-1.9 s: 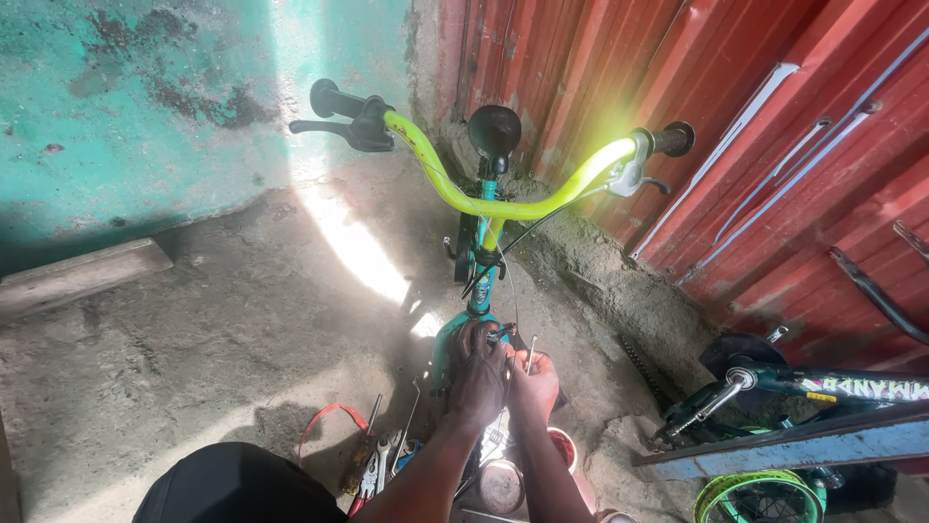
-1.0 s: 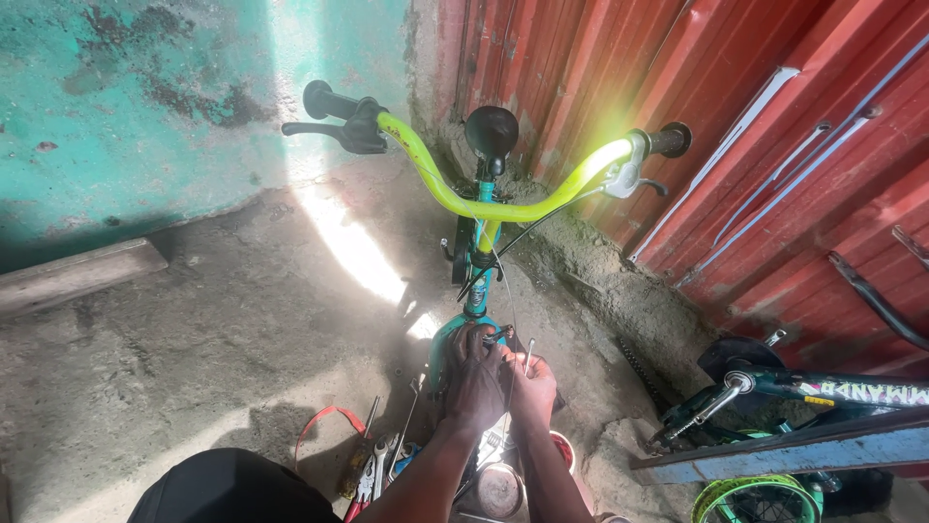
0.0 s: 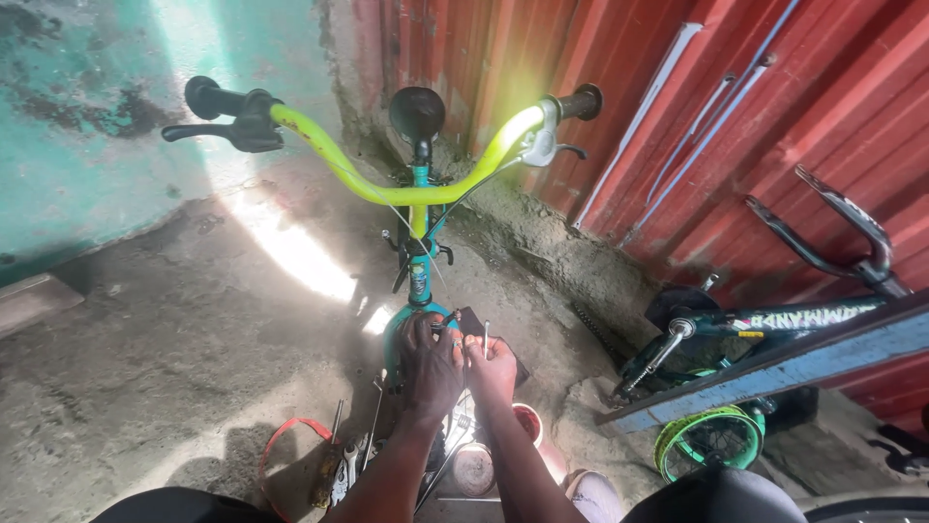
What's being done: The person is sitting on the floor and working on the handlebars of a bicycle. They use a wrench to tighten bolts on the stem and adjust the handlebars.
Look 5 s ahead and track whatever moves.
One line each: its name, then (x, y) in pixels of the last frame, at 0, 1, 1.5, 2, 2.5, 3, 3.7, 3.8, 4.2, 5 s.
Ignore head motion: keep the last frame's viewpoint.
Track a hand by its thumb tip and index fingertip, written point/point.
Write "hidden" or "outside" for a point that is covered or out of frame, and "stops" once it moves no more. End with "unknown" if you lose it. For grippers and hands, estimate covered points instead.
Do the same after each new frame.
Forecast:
small silver wrench: (486, 341) (488, 345) (485, 338) (487, 334) (483, 336) (483, 336) (515, 327) (519, 330) (477, 353) (475, 344)
right hand: (468, 337)/(471, 346) (474, 344)/(473, 350) (473, 347)/(471, 341) (475, 344)/(473, 339) (462, 336)/(466, 342) (469, 342)/(471, 346) (523, 331)/(523, 325) (523, 340)/(521, 331) (491, 358)/(485, 355) (460, 356)/(457, 366)

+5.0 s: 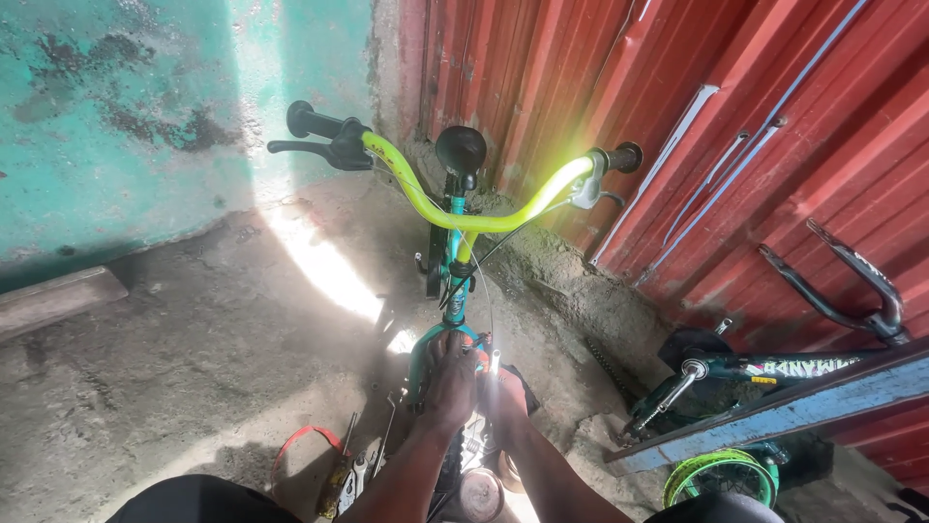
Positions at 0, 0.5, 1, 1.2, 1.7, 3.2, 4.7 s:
small silver wrench: (495, 365) (501, 369) (513, 374) (510, 372) (511, 373) (508, 365) (500, 366)
left hand: (473, 364)/(471, 353) (478, 356)/(467, 338) (477, 352)/(464, 334) (476, 353)/(464, 333) (480, 370)/(478, 355) (483, 371)/(479, 357) (486, 371)/(484, 361)
right hand: (480, 376)/(476, 385) (482, 367)/(483, 380) (503, 373)/(489, 380) (498, 369)/(487, 377) (492, 377)/(488, 378) (496, 376)/(490, 363) (497, 368)/(477, 381)

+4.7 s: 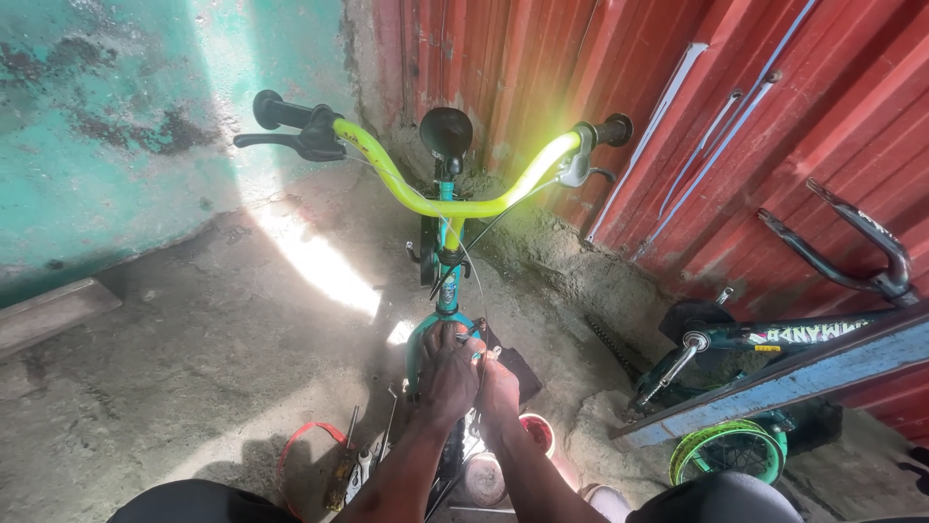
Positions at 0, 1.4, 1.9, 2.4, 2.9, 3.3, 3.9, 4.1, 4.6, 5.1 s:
teal child's bicycle with neon yellow handlebars: (450, 272) (441, 273) (441, 273) (443, 270) (442, 270) (440, 271) (443, 270) (437, 270) (439, 281) (428, 297)
small silver wrench: (493, 354) (504, 359) (492, 350) (508, 342) (529, 335) (507, 360) (497, 341) (500, 342) (498, 349) (480, 376)
left hand: (479, 360)/(477, 350) (469, 362)/(471, 350) (472, 348)/(471, 335) (472, 346)/(473, 341) (470, 351)/(471, 347) (469, 349)/(472, 348) (473, 345)/(472, 341) (469, 346)/(472, 332) (472, 341)/(473, 341) (461, 341)/(461, 333)
right hand: (490, 356)/(472, 371) (475, 352)/(479, 363) (472, 354)/(479, 356) (487, 357)/(501, 350) (524, 346)/(529, 341) (497, 367)/(495, 370) (477, 343)/(480, 345) (478, 344)/(482, 340) (496, 345)/(484, 353) (497, 376)/(495, 381)

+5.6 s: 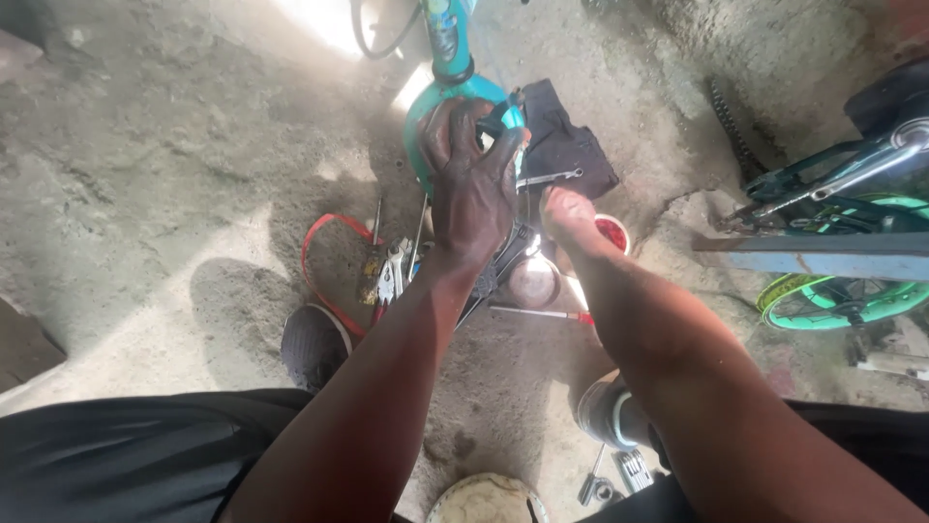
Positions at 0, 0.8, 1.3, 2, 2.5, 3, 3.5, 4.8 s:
teal child's bicycle with neon yellow handlebars: (453, 65) (450, 41) outside outside outside outside outside outside
left hand: (517, 147)/(525, 138) (526, 142)/(520, 140) (533, 145)/(537, 141) (554, 155)/(548, 154) (553, 151)/(549, 141) (549, 146)/(537, 134) (562, 152)/(554, 144) (533, 159)/(538, 160)
right hand: (546, 194)/(557, 204) (555, 182)/(555, 181) (550, 165)/(557, 164) (550, 173)/(558, 167) (550, 168)/(548, 184) (559, 166)/(551, 193) (587, 167)/(549, 190) (576, 177)/(581, 164)

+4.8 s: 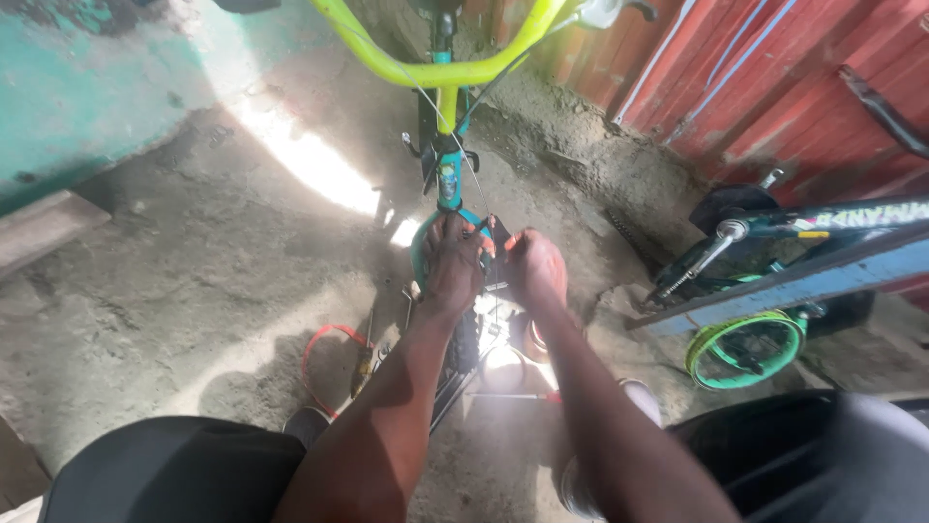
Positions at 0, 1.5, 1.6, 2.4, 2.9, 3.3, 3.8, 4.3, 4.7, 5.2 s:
teal child's bicycle with neon yellow handlebars: (449, 166) (443, 178) (447, 176) (460, 176) (460, 177) (451, 174) (475, 174) (471, 176) (465, 172) (465, 169)
small silver wrench: (496, 286) hidden hidden (530, 230) (510, 230) (500, 224) (498, 242) (497, 243) (501, 239) (498, 250)
dark cloth rag: (501, 259) (501, 259) (518, 246) (507, 316) stops
left hand: (483, 252)/(486, 253) (491, 263)/(489, 247) (491, 261)/(489, 246) (488, 265)/(493, 252) (488, 263)/(482, 238) (490, 267)/(440, 234) (461, 282)/(442, 218) (484, 283)/(468, 248) (471, 258)/(444, 247) (480, 257)/(461, 262)
right hand: (512, 263)/(513, 254) (498, 287)/(501, 281) (495, 281)/(504, 275) (513, 235)/(519, 230) (497, 237)/(494, 229) (493, 233)/(491, 230) (485, 251)/(491, 250) (483, 253)/(482, 249) (484, 255)/(481, 247) (476, 261)/(479, 263)

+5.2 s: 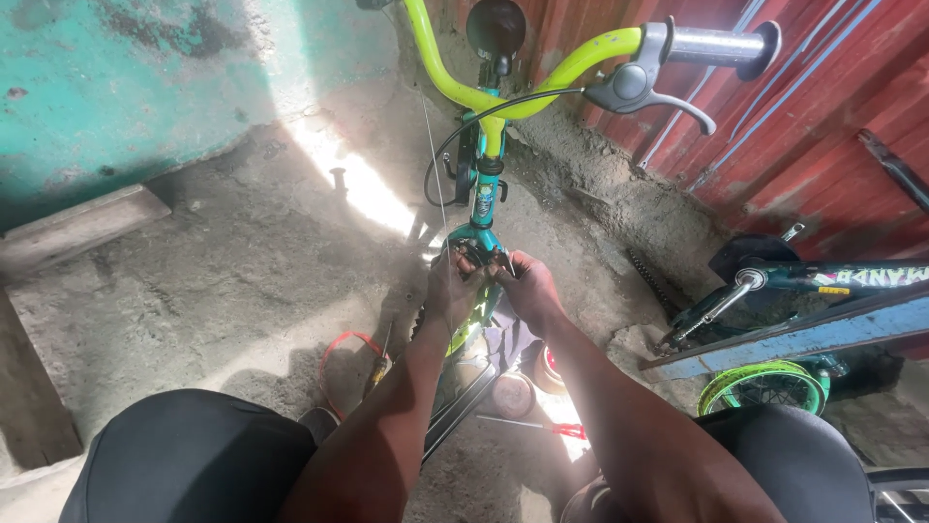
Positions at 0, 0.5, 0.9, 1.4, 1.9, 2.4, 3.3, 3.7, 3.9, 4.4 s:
teal child's bicycle with neon yellow handlebars: (485, 186) (487, 185) (484, 185) (496, 189) (514, 190) (486, 186) stops
small silver wrench: (509, 263) (507, 262) (505, 262) (521, 253) (526, 243) (512, 238) stops
left hand: (492, 271)/(474, 273) (481, 276)/(470, 268) (477, 278)/(467, 269) (488, 281)/(475, 266) (485, 261)/(484, 257) (489, 262)/(474, 254) (485, 267)/(469, 253) (479, 281)/(476, 249) stops
right hand: (488, 272)/(491, 274) (489, 266)/(492, 275) (485, 253)/(490, 277) (508, 254)/(510, 271) (515, 250)/(511, 254) (508, 248)/(496, 241) (507, 248)/(502, 247) (504, 238)/(505, 251) stops

